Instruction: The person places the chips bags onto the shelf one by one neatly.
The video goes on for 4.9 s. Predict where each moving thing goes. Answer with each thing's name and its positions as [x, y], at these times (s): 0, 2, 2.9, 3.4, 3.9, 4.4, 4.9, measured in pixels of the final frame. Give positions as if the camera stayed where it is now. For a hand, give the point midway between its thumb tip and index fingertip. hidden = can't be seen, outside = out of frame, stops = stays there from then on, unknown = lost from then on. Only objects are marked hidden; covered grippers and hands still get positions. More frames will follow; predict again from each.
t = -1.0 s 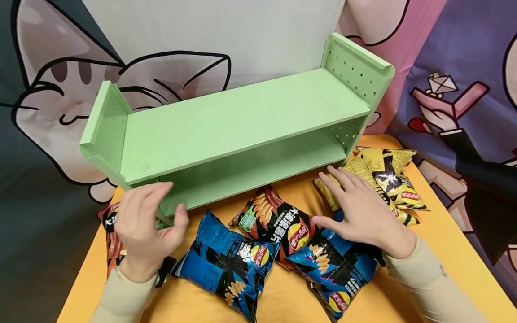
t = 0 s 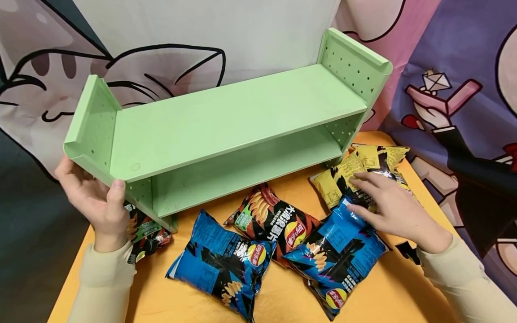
blue Lay's chips bag: [336, 257] [344, 263] [337, 217] [330, 219] [333, 215] [328, 217] [325, 222]
left hand: [99, 164] [113, 162] stops
right hand: [349, 195] [347, 257] [362, 222] [351, 209] [323, 241] [324, 242] [330, 246]

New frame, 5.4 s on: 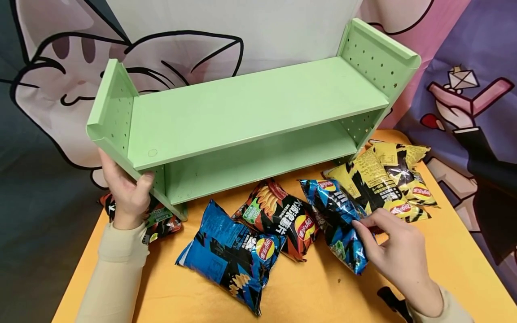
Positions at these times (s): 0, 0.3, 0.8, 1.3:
right hand: [358, 229] [364, 218] [376, 223] unknown

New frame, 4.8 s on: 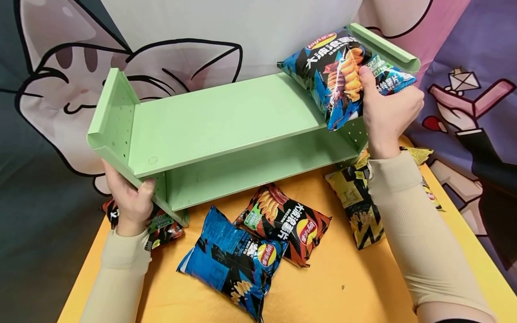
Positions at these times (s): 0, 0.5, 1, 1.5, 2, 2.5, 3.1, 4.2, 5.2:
yellow Lay's chips bag: [359, 203] [359, 203] [359, 203] [359, 203] [362, 201] [368, 211] [377, 201] [345, 221] [351, 224]
right hand: [375, 79] [380, 87] [382, 125] [380, 179] [380, 200] [391, 204] [387, 211] [359, 212] [391, 210]

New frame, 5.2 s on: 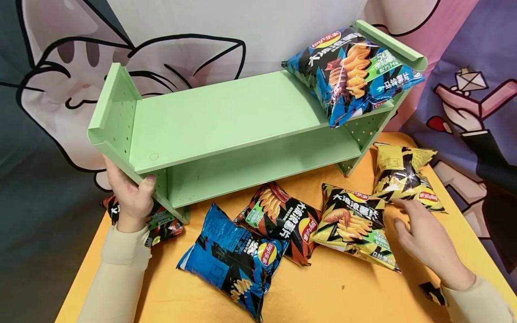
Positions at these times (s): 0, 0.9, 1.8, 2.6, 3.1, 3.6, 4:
yellow Lay's chips bag: [353, 224] [352, 224] [354, 223] [372, 215] [398, 177] [360, 97] [300, 74]
right hand: [394, 211] [364, 226] [365, 227] [384, 227] [409, 193] [375, 113] [324, 73]

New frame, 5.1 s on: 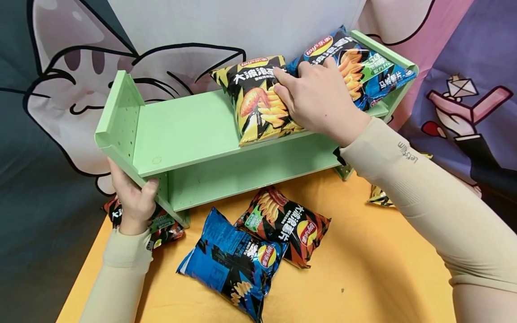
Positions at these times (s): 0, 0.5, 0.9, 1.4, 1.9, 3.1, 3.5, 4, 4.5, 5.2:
blue Lay's chips bag: [231, 262] [231, 262] [231, 262] [231, 262] [231, 262] [233, 260] [236, 258] [242, 254] [256, 250] [250, 231]
left hand: [137, 154] [137, 156] [137, 157] [138, 156] [138, 155] [229, 291] [236, 284] [240, 261] [243, 248] [227, 240]
right hand: [275, 76] [312, 80] [373, 120] [366, 142] [356, 151] stops

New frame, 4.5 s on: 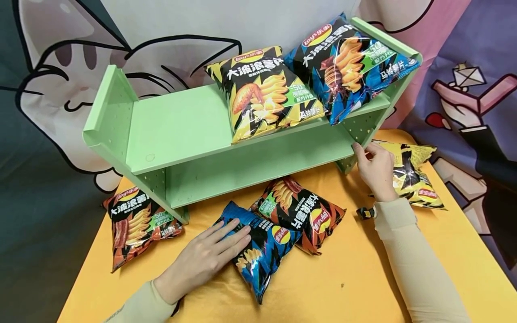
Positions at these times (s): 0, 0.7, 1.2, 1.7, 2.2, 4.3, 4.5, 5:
blue Lay's chips bag: [253, 248] [247, 228] [263, 233] [260, 238] [266, 243] hidden [133, 105] [167, 107]
left hand: [240, 245] [224, 238] [249, 231] [237, 223] [251, 240] unknown

